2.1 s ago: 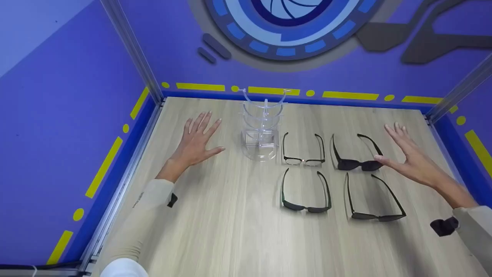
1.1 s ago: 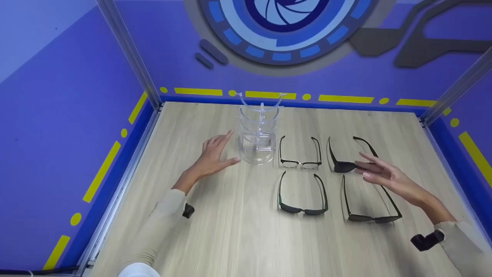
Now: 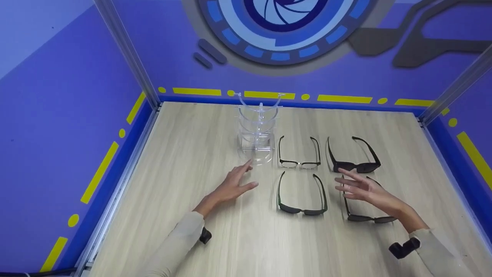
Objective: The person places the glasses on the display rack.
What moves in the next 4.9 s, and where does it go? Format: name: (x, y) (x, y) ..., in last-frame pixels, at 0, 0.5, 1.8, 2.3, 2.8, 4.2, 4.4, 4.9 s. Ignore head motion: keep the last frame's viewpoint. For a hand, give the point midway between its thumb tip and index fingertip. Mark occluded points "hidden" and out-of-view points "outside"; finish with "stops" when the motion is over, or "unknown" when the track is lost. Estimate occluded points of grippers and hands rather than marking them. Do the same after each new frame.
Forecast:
green-framed sunglasses: (301, 210) (301, 210) (300, 211) (299, 212) (294, 212) (279, 206) (278, 203) (275, 197)
left hand: (257, 173) (269, 183) (282, 192) (279, 194) (275, 194) (258, 190) (257, 187) (254, 181)
right hand: (345, 181) (333, 190) (327, 197) (326, 199) (322, 199) (307, 192) (306, 189) (302, 183)

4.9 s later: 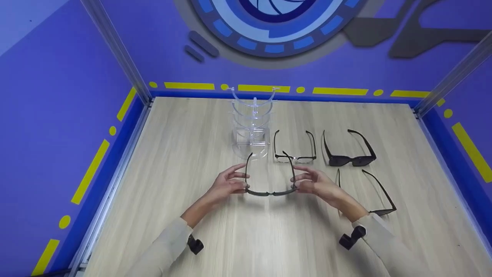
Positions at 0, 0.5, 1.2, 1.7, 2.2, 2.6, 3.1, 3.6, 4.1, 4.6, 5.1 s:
green-framed sunglasses: (271, 193) (268, 187) (260, 175) (259, 167) (258, 161) (255, 155) (254, 146) (252, 141) stops
left hand: (249, 177) (246, 172) (239, 161) (238, 155) (237, 151) (236, 145) (235, 138) (235, 133) stops
right hand: (298, 178) (295, 172) (288, 163) (286, 156) (285, 150) (282, 145) (279, 138) stops

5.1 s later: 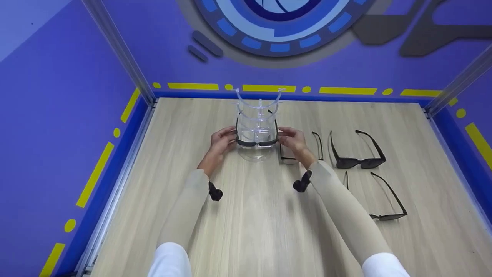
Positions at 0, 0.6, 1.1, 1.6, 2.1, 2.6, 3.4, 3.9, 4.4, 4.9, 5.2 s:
left hand: (239, 135) (239, 135) (234, 137) (231, 143) (236, 150) (249, 159) (272, 170) (286, 177) (303, 185) (315, 190) (321, 194)
right hand: (282, 137) (282, 138) (286, 138) (291, 143) (297, 148) (302, 156) (334, 161) (361, 164) (394, 171) (415, 180) (412, 185)

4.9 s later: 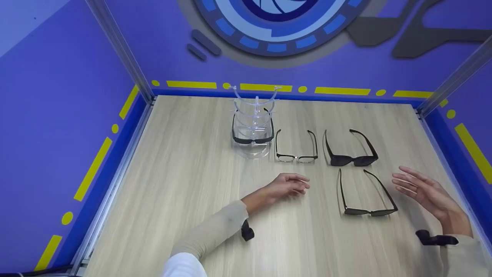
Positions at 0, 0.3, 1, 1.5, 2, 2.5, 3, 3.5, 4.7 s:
thin-framed black sunglasses: (369, 212) (369, 212) (369, 212) (369, 212) (370, 212) (370, 214) (367, 216) (365, 218) (349, 218)
left hand: (309, 186) (315, 190) (328, 191) (338, 195) (343, 197) (343, 198) (342, 200) (339, 200) (327, 197)
right hand: (405, 177) (402, 182) (388, 189) (389, 191) (391, 196) (390, 198) (389, 201) (388, 201) (375, 202)

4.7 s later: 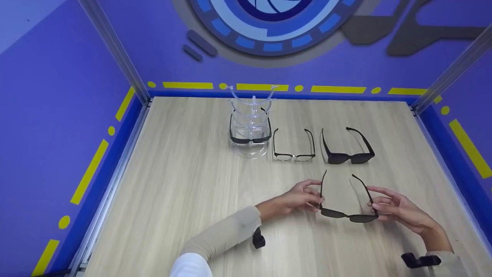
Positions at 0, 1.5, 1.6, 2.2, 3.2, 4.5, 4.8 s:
thin-framed black sunglasses: (347, 215) (309, 204) (306, 204) (294, 199) (279, 193) (269, 179) (266, 175)
left hand: (325, 195) (288, 186) (286, 186) (273, 183) (259, 178) (246, 165) (243, 161)
right hand: (373, 199) (336, 188) (334, 188) (319, 183) (305, 176) (296, 164) (294, 159)

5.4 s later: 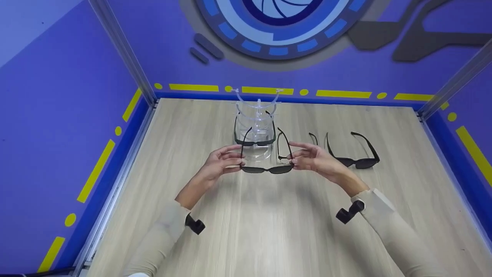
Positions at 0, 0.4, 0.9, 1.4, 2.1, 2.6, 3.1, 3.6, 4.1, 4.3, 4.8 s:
thin-framed black sunglasses: (267, 169) (264, 163) (261, 157) (259, 150) (255, 144) (255, 137) stops
left hand: (244, 157) (241, 151) (239, 147) (238, 140) (236, 133) (236, 127) stops
right hand: (294, 156) (292, 149) (288, 144) (288, 139) (283, 133) (280, 128) (280, 124) (279, 126) (279, 126) (280, 126) (283, 127)

